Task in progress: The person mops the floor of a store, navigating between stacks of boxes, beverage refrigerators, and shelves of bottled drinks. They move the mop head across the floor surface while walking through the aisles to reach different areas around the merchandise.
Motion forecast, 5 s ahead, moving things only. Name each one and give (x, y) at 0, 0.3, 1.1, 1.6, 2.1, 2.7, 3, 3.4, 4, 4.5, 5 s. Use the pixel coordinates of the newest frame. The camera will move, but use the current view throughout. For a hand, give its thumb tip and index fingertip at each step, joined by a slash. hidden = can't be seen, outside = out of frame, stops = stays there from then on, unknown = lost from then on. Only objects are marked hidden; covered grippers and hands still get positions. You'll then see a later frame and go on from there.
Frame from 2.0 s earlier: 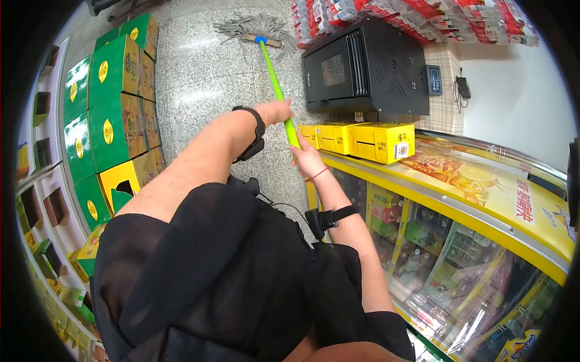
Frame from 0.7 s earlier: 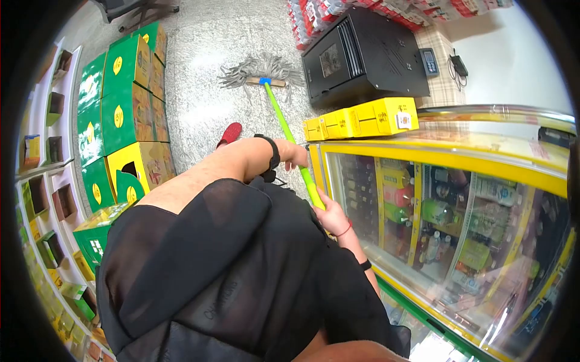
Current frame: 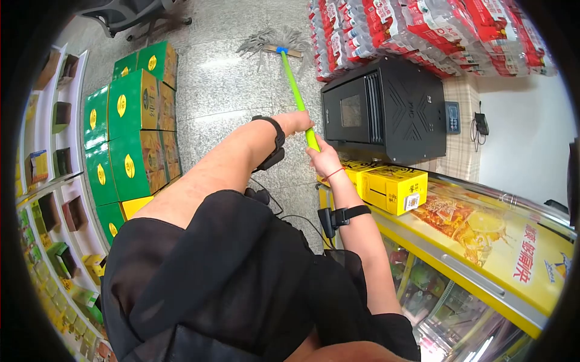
string mop with green handle: (295, 90) (292, 99) (279, 190) (283, 116) (291, 31) (282, 67) (278, 108) (276, 116) (289, 15) outside (281, 36)
left hand: (314, 125)/(304, 110) (311, 136)/(301, 125) (312, 234)/(301, 227) (311, 161)/(298, 160) (312, 63)/(303, 61) (304, 114)/(293, 107) (304, 166)/(292, 162) (304, 173)/(293, 173) (310, 49)/(302, 47) (309, 21)/(301, 19) (310, 82)/(305, 79)
right hand: (307, 149)/(316, 135) (302, 163)/(311, 148) (315, 280)/(319, 262) (311, 205)/(317, 187) (305, 70)/(313, 65) (295, 141)/(305, 126) (303, 207)/(311, 186) (306, 219)/(312, 200) (304, 54)/(311, 49) (298, 17)/(307, 16) (311, 103)/(317, 90)

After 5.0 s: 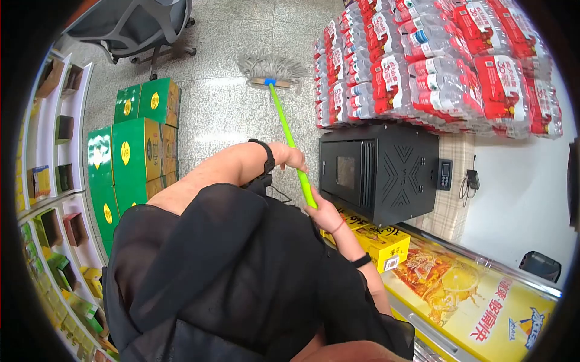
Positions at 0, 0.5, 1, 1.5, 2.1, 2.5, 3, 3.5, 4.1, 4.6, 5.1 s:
string mop with green handle: (283, 120) (263, 161) (239, 87) (232, 47) (261, 104) (262, 107) (243, 37) (240, 13) (274, 54) (291, 72) (301, 10)
left hand: (307, 172)/(303, 161) (310, 208)/(307, 206) (276, 112)/(273, 115) (258, 68)/(255, 73) (303, 141)/(292, 144) (312, 153)/(300, 156) (270, 62)/(263, 68) (261, 33)/(254, 40) (299, 92)/(288, 95) (313, 119)/(302, 121) (315, 38)/(308, 41)
right hand: (306, 206)/(312, 188) (328, 258)/(328, 235) (286, 150)/(287, 130) (269, 82)/(270, 67) (328, 185)/(327, 163) (335, 195)/(335, 177) (277, 73)/(281, 64) (264, 35)/(269, 29) (300, 118)/(308, 108) (318, 149)/(323, 138) (312, 39)/(317, 38)

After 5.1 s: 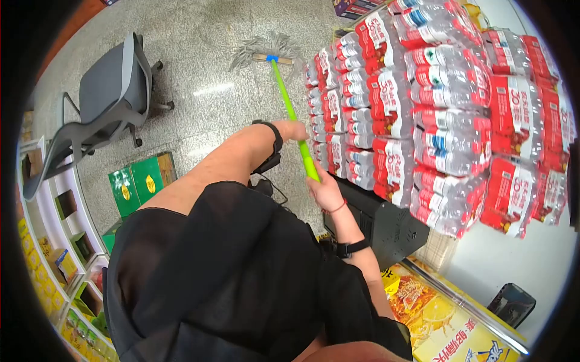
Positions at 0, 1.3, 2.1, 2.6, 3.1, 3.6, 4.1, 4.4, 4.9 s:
string mop with green handle: (286, 99) (277, 149) (243, 23) (243, 24) (260, 72) (253, 54) outside outside outside
left hand: (309, 139)/(300, 134) (309, 198)/(301, 196) (267, 48)/(263, 49) (268, 58)/(264, 56) (300, 114)/(294, 117) (295, 90)/(290, 93) (244, 5)/(239, 12) outside (248, 13)/(238, 16)
right hand: (307, 180)/(313, 163) (328, 255)/(329, 235) (263, 67)/(272, 56) (269, 78)/(277, 66) (329, 158)/(327, 137) (323, 120)/(322, 101) (251, 9)/(255, 4) outside (256, 17)/(257, 10)

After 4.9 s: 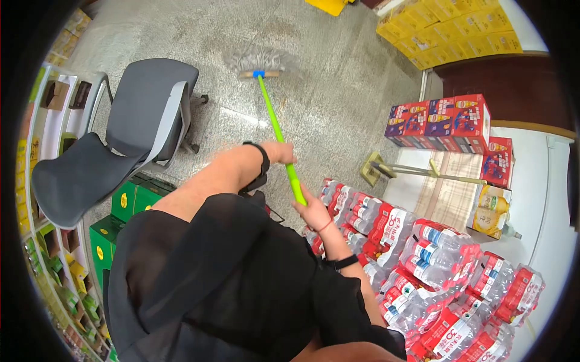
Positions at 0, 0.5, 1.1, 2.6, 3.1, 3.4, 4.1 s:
string mop with green handle: (273, 117) (280, 184) (271, 124) (297, 86) (263, 47) (226, 17) (238, 9)
left hand: (296, 162)/(288, 151) (317, 228)/(305, 221) (305, 167)/(298, 166) (344, 117)/(332, 120) (305, 69)/(299, 72) (258, 29)/(255, 32) (268, 23)/(261, 28)
right hand: (295, 204)/(302, 185) (325, 280)/(329, 261) (318, 213)/(322, 194) (377, 145)/(371, 126) (334, 88)/(329, 73) (277, 35)/(276, 29) (290, 24)/(286, 17)

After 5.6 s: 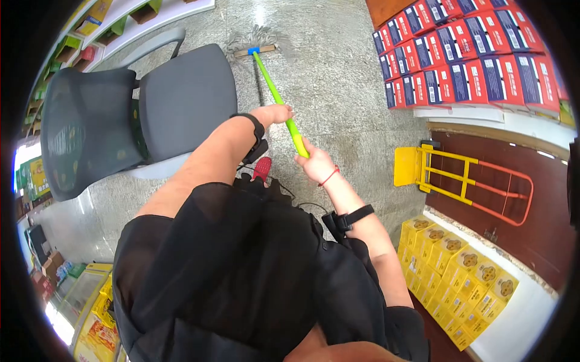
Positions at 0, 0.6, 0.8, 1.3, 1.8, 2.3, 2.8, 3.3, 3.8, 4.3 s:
string mop with green handle: (274, 91) (284, 95) (310, 122) (357, 152) (344, 58) (307, 36) (312, 34) outside outside (305, 26)
left hand: (295, 115)/(291, 110) (309, 125)/(301, 117) (339, 162)/(326, 155) (381, 195)/(369, 191) (358, 89)/(344, 87) (289, 70)/(287, 68) (280, 75)/(272, 67) (358, 3)/(348, 2) outside (292, 74)/(283, 72)
right hand: (297, 158)/(304, 137) (315, 167)/(322, 146) (350, 202)/(354, 182) (386, 233)/(389, 218) (353, 101)/(352, 94) (294, 76)/(292, 82) (277, 60)/(279, 68) (334, 3)/(335, 9) (320, 4)/(323, 10) (273, 63)/(280, 70)

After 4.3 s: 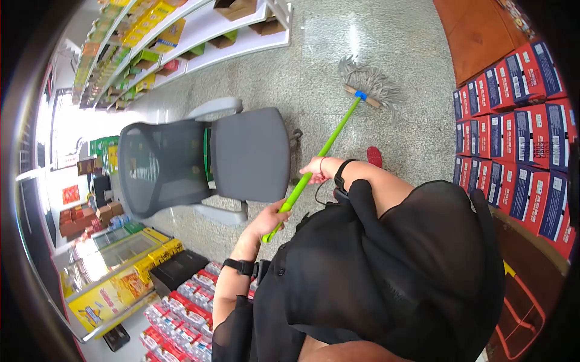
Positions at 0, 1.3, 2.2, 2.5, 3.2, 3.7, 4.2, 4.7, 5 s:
string mop with green handle: (334, 135) (331, 35) (317, 148) (313, 120) (311, 42) (286, 44) (219, 52) (219, 51) (239, 40)
left hand: (290, 215)/(291, 202) (324, 59)/(325, 61) (322, 195)/(324, 194) (321, 133)/(328, 136) (335, 43)/(339, 51) (322, 39)/(326, 48) (246, 43)/(247, 48) (250, 41)/(252, 46) (275, 25)/(281, 33)
right hand: (300, 172)/(307, 178) (319, 53)/(321, 59) (315, 175)/(318, 174) (333, 138)/(333, 127) (350, 54)/(339, 48) (346, 43)/(336, 32) (246, 38)/(244, 33) (250, 35)/(246, 30) (288, 11)/(279, 9)

